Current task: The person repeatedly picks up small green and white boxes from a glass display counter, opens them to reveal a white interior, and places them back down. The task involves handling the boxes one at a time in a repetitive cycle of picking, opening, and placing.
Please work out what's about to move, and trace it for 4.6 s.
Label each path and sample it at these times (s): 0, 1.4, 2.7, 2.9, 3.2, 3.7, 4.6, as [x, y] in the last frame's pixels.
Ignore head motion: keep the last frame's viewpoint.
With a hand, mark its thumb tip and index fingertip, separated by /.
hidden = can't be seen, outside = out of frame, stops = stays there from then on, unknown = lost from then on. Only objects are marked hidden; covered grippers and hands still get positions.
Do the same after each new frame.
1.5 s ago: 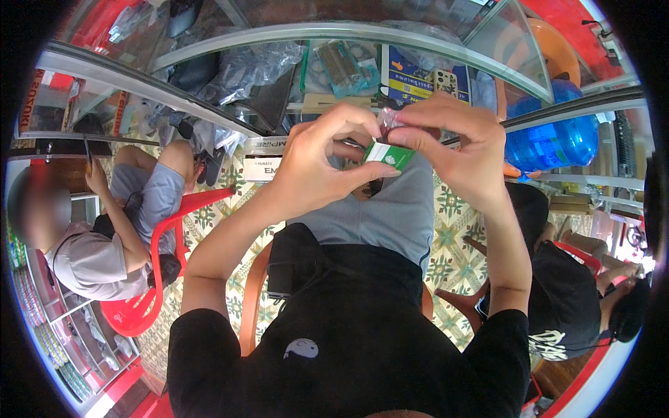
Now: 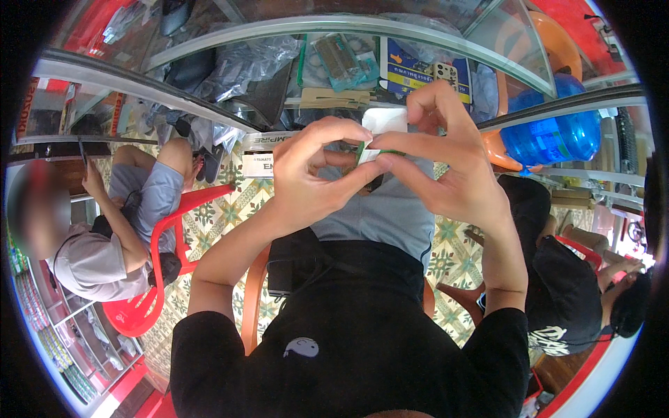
small green and white box: [380, 150] [381, 156] [381, 167] [337, 88] outside outside hidden
left hand: [379, 162]/[366, 131] [373, 172]/[368, 124] [380, 193]/[384, 140] [351, 118]/[340, 64] outside outside outside
right hand: [391, 167]/[381, 145] [405, 151]/[397, 136] [411, 170]/[400, 156] [419, 171]/[409, 162] [410, 186]/[408, 182] [419, 194]/[417, 192] [413, 191]/[413, 190]

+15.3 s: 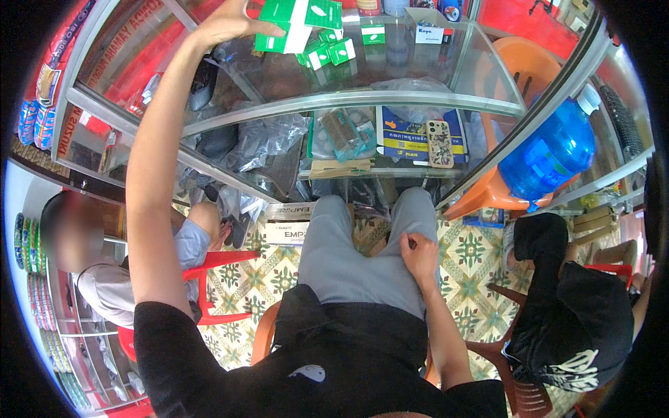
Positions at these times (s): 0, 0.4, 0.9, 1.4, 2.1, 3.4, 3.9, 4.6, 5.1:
green display carton with white lid: [291, 26] [271, 21] [293, 16] [297, 17] [340, 19] [333, 22] stops
small green and white box: [317, 57] [317, 57] [317, 57] [317, 57] [317, 57] [317, 57] [314, 58] [307, 69] [302, 78]
bunch of small green and white boxes: [327, 48] [327, 48] [327, 48] [327, 48] [327, 48] [327, 48] [327, 48] [332, 48] [302, 52]
left hand: [279, 39]/outside [260, 25]/outside [263, 23]/[249, 14] [299, 30]/[295, 15] [326, 27]/[329, 21] [303, 36]/[311, 35] [315, 63]/[307, 41] [352, 54]/[338, 22] [312, 57]/[304, 41]

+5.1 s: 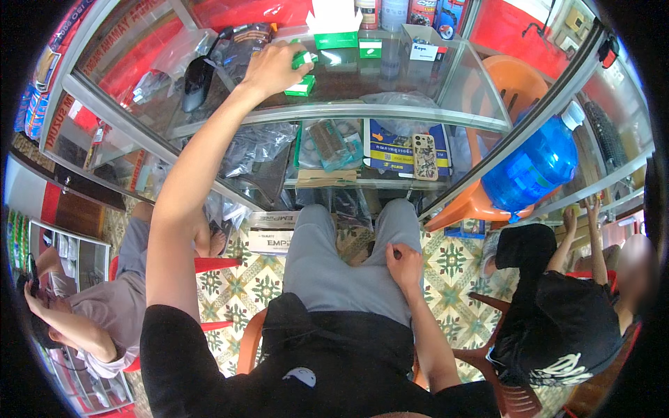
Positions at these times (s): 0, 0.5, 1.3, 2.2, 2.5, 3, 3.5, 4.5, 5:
small green and white box: [370, 48] [370, 48] [339, 113] [337, 222] [349, 215] [347, 220] [348, 224] [326, 232] [332, 234]
bunch of small green and white boxes: [302, 61] [283, 66] stops
left hand: [310, 66]/[303, 50] [361, 55]/[360, 30] [325, 102]/[337, 91] [313, 197]/[348, 201] [339, 218]/[349, 196] [350, 237]/[349, 203] [349, 241]/[355, 209] [328, 240]/[329, 214] [340, 242]/[339, 219]
right hand: [390, 245]/[394, 250] [391, 245]/[395, 250] [392, 244]/[393, 247] [351, 233]/[342, 207] [362, 222]/[361, 209] [365, 225]/[359, 215] [366, 231]/[364, 219] [354, 243]/[350, 234] [357, 254]/[360, 247]

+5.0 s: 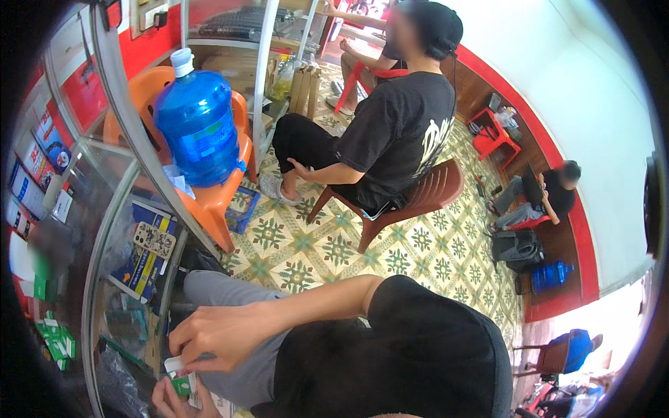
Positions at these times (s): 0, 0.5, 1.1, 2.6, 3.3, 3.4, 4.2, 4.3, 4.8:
small green and white box: [183, 382] [187, 387] [189, 377] [140, 408] hidden hidden hidden hidden hidden
small green and white box: [68, 344] [68, 344] [68, 344] [68, 344] [68, 344] [68, 344] [130, 347] [137, 352] [152, 357]
small part in clear pinkish wrapper: [183, 371] [186, 373] hidden [90, 219] [82, 229] stops
left hand: [191, 377]/[169, 374] [199, 379]/[176, 375] [208, 384]/[183, 373] [167, 395]/[136, 396] unknown
right hand: [200, 370]/[195, 365] [198, 373]/[188, 371] [204, 369]/[198, 367] [95, 200]/[100, 183] [126, 230]/[124, 224] [130, 234]/[129, 230] [129, 336]/[122, 330] [137, 342]/[128, 335] [156, 346]/[144, 342]

